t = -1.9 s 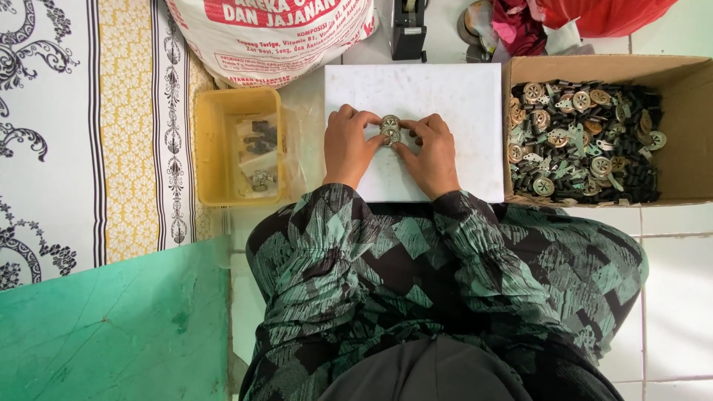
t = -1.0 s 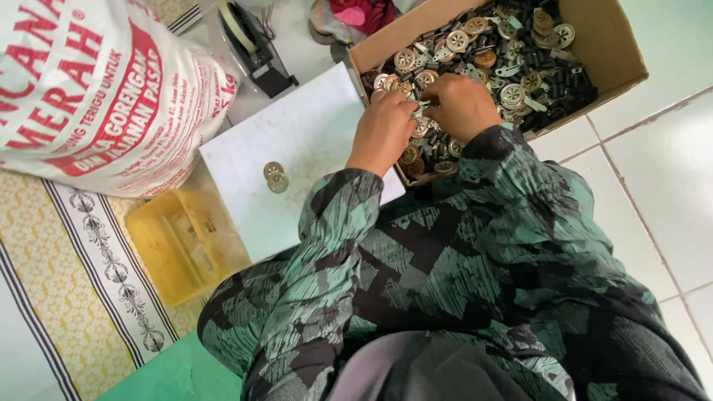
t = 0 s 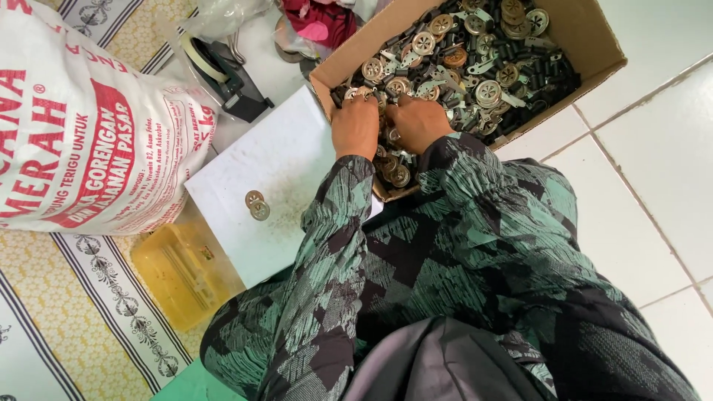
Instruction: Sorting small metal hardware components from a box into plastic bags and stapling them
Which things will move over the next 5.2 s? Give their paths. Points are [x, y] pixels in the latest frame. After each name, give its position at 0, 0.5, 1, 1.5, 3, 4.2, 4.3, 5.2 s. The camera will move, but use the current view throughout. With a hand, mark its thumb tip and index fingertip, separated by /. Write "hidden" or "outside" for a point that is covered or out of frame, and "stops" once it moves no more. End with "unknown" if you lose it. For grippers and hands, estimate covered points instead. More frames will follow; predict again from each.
round metal buckle: hidden [387, 102] [378, 88] [306, 208] [256, 228] stops
silver round metal buckle: hidden [399, 101] [392, 83] [316, 221] [263, 237] stops
left hand: [366, 114]/[368, 113] [378, 101]/[378, 95] [375, 88]/[379, 84] [294, 212]/[290, 194] [251, 242]/[241, 232] [383, 140]/[364, 102] [384, 128]/[370, 97] [351, 123]/[358, 90]
right hand: [397, 137]/[392, 114] [401, 95]/[399, 94] [391, 85]/[393, 86] [313, 226]/[305, 219] [261, 247]/[254, 230] [437, 71]/[447, 33] [432, 70]/[441, 20] [415, 138]/[398, 113]

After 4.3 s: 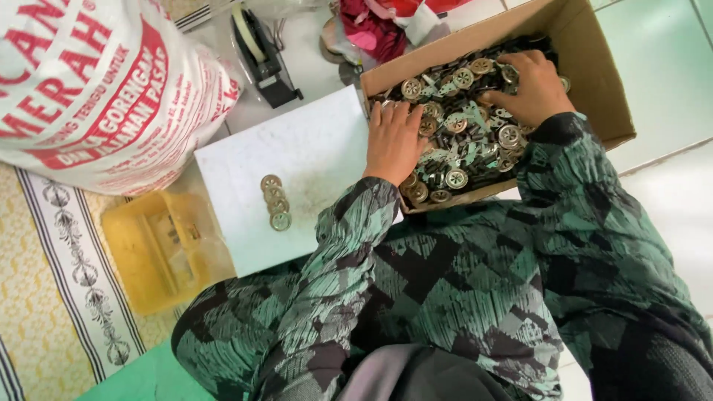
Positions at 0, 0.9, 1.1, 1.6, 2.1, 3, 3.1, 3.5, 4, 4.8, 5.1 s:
left hand: [425, 139]/[420, 107] [397, 127]/[413, 98] [396, 126]/[416, 97] [396, 125]/[416, 100] [399, 124]/[417, 104] [449, 180]/[460, 121] [454, 193]/[475, 130] [405, 134]/[413, 119] [400, 151]/[417, 125] [391, 132]/[415, 124] [405, 151]/[407, 141]
right hand: [483, 97]/[499, 56] [445, 156]/[433, 130] [412, 197]/[397, 162] [473, 131]/[462, 107] [464, 145]/[435, 120] [476, 131]/[452, 98] [489, 135]/[469, 109] [501, 130]/[490, 100] [464, 146]/[446, 125] [442, 161]/[428, 132] [472, 120]/[469, 117]

